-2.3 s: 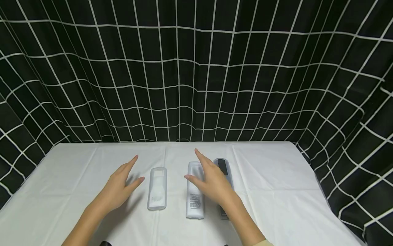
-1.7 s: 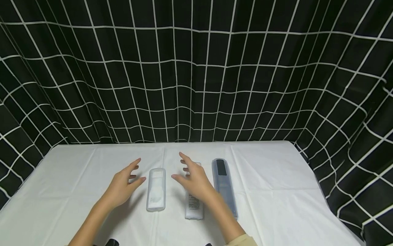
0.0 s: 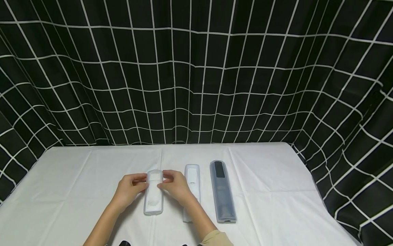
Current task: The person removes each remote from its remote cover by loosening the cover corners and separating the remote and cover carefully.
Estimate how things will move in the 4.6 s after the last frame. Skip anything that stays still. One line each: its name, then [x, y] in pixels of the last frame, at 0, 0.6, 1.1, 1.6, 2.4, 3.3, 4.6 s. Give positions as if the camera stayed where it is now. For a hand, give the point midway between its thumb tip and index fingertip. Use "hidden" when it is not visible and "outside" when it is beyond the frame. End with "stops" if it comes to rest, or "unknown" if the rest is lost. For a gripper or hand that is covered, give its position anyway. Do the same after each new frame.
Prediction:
left hand: [161, 175] [160, 173] [158, 171] [159, 170] [160, 166] [158, 166] [159, 171]

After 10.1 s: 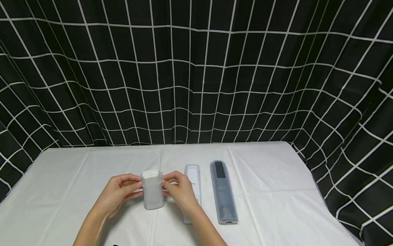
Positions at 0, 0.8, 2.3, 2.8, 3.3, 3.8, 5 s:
small white remote: [153, 190] [154, 190] [157, 179] [155, 179] [153, 180] [153, 181] [154, 176]
short translucent silicone remote cover: [153, 191] [154, 190] [156, 179] [155, 179] [151, 180] [152, 181] [152, 176]
left hand: [158, 176] [159, 175] [160, 173] [157, 171] [155, 169] [153, 169] [153, 172]
right hand: [174, 175] [174, 167] [182, 163] [182, 164] [179, 168] [181, 169] [183, 170]

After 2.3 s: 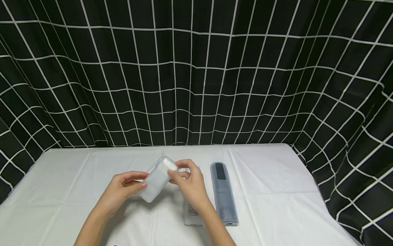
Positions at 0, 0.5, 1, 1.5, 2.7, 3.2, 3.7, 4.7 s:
left hand: [161, 174] [157, 172] [155, 170] [154, 170] [154, 173] [157, 176] stops
right hand: [182, 164] [183, 165] [180, 169] [181, 170] [183, 171] [185, 174] [185, 175] [188, 173]

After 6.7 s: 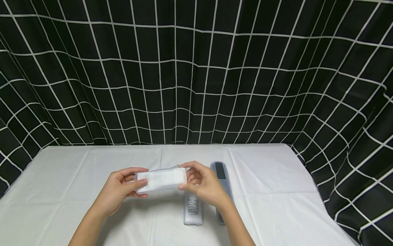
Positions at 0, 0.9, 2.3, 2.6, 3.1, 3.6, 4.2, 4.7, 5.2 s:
small white remote: [161, 179] [162, 180] [164, 179] [164, 179] [167, 177] stops
left hand: [161, 172] [160, 169] [155, 169] [154, 169] [153, 169] [155, 169] stops
right hand: [190, 173] [190, 173] [192, 173] [193, 172] [196, 171] [196, 168] stops

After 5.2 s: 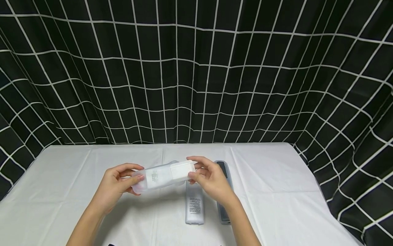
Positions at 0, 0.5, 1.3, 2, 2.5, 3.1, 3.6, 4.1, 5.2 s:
small white remote: [171, 174] [171, 173] [174, 173] [175, 172] [177, 171] [178, 171] [180, 170] [181, 170] [183, 169]
right hand: [198, 164] [199, 163] [201, 162] [202, 162] [203, 161] [204, 161] [205, 160] stops

